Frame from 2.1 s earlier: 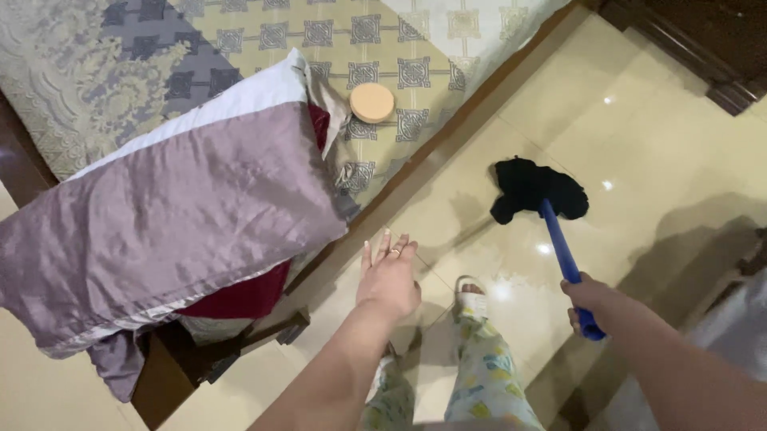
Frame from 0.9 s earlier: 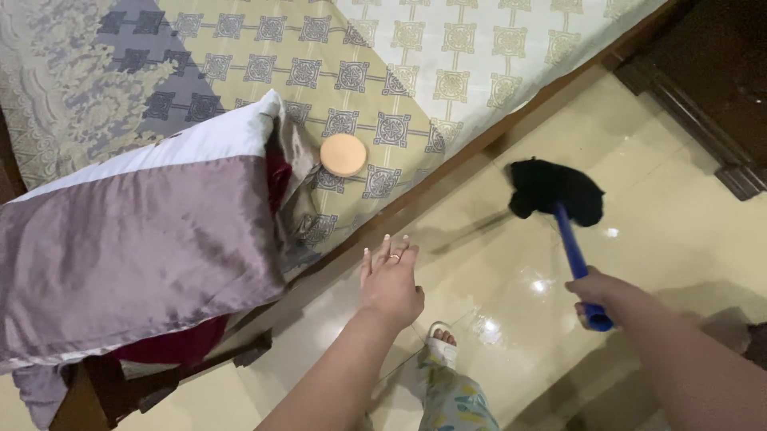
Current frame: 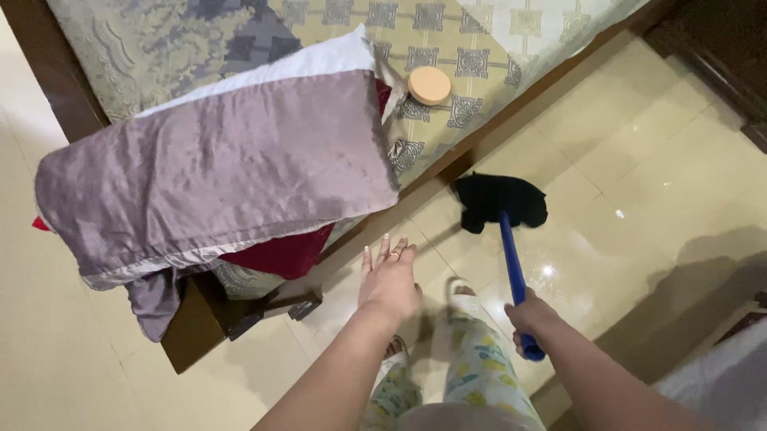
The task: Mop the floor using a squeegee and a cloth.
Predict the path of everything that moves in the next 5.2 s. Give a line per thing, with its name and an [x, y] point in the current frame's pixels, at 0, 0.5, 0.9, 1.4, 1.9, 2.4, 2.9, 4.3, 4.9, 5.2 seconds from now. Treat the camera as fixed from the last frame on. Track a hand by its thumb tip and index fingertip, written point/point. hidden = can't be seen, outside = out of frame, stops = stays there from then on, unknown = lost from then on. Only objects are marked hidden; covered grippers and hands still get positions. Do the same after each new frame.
blue-handled squeegee wrapped in black cloth: [505, 223] [529, 155] [535, 141] [495, 203] [442, 286] [439, 273] [463, 219] [443, 372] [505, 309] [541, 281]
left hand: [411, 287]/[411, 247] [425, 247]/[415, 211] [423, 234]/[410, 196] [395, 275]/[390, 238] [342, 348]/[346, 304] [345, 354]/[347, 308] [351, 337]/[346, 293] [290, 411]/[316, 366] [359, 359]/[374, 316] [375, 336]/[388, 292]
right hand: [507, 304]/[524, 286] [550, 223]/[557, 210] [559, 210]/[558, 196] [521, 286]/[525, 254] [466, 394]/[474, 348] [437, 360]/[461, 337] [477, 274]/[485, 272] outside [482, 372]/[485, 371] [532, 356]/[539, 349]

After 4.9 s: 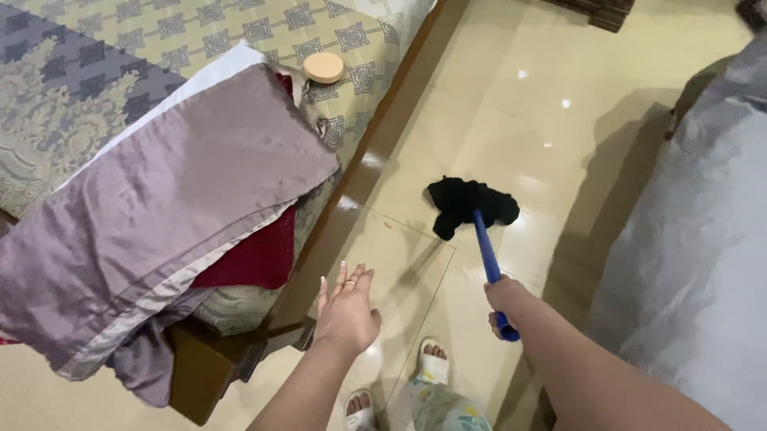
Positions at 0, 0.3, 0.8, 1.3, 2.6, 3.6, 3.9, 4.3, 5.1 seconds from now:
blue-handled squeegee wrapped in black cloth: [479, 223] [497, 187] [499, 235] [492, 343] [619, 221] [552, 377] [522, 405] [528, 410] [593, 382]
left hand: [371, 312]/[367, 271] [375, 284]/[369, 243] [363, 310]/[367, 267] [324, 385]/[344, 335] [435, 280]/[436, 242] [330, 383]/[354, 337] [328, 416]/[357, 371] [357, 422]/[385, 377] outside/[447, 387]
right hand: [487, 284]/[490, 285] [521, 250]/[525, 245] [530, 310]/[536, 303] outside/[509, 429] [630, 276]/[630, 292] outside outside outside outside

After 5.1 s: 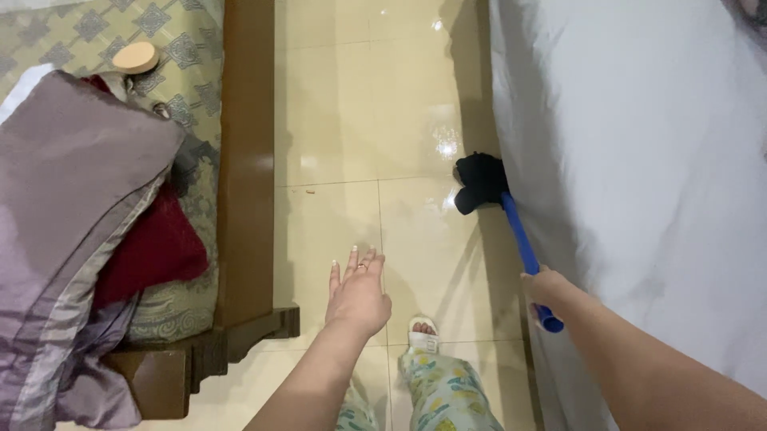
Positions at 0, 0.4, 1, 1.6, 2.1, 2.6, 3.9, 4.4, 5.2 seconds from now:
blue-handled squeegee wrapped in black cloth: [508, 204] [477, 254] [406, 341] [413, 256] [417, 191] [398, 253] [329, 288] [316, 226] [305, 343]
left hand: [376, 300]/[377, 257] [347, 353]/[351, 305] outside/[305, 392] [312, 374]/[311, 328] [319, 347]/[306, 304] [305, 399]/[293, 352] [250, 428]/[238, 382] [230, 385]/[222, 345] outside/[206, 427]
right hand: [523, 277]/[536, 276] [498, 329]/[508, 327] outside/[452, 427] [446, 351]/[458, 338] [453, 253]/[464, 248] [432, 325]/[441, 309] [373, 358]/[383, 335] [353, 273]/[365, 268] [347, 426]/[358, 393]

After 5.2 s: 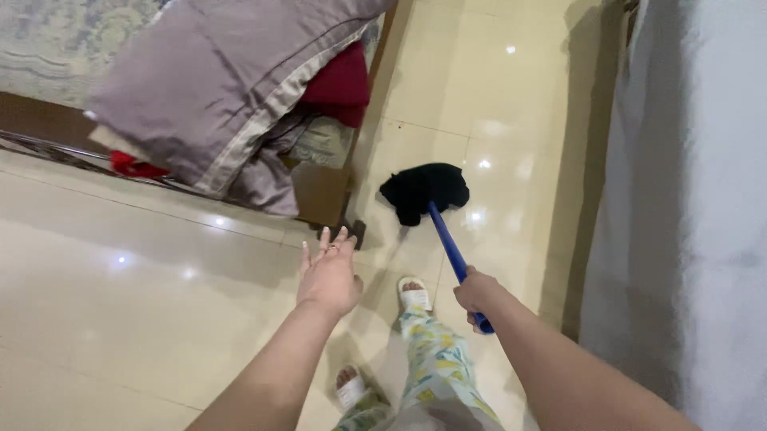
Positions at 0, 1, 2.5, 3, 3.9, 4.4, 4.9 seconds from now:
blue-handled squeegee wrapped in black cloth: [434, 212] [413, 181] [410, 245] [427, 183] [471, 32] [471, 50] [458, 63]
left hand: [350, 281]/[351, 240] [332, 260]/[328, 222] [300, 302]/[310, 264] [307, 243]/[307, 203] [370, 92]/[366, 68] [390, 82]/[384, 55] [389, 91]/[388, 66]
right hand: [458, 289]/[465, 271] [429, 247]/[438, 246] [435, 323]/[447, 312] [438, 236]/[446, 247] [487, 78]/[494, 89] [495, 109]/[503, 111] [485, 132]/[492, 133]

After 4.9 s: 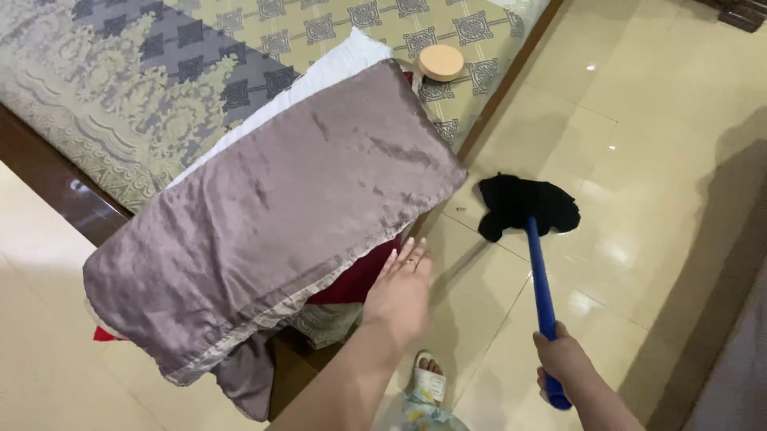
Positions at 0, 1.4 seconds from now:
blue-handled squeegee wrapped in black cloth: [532, 229] [591, 163]
left hand: [414, 296]/[426, 254] [404, 261]/[410, 222]
right hand: [536, 337]/[548, 331] [565, 199]/[571, 199]

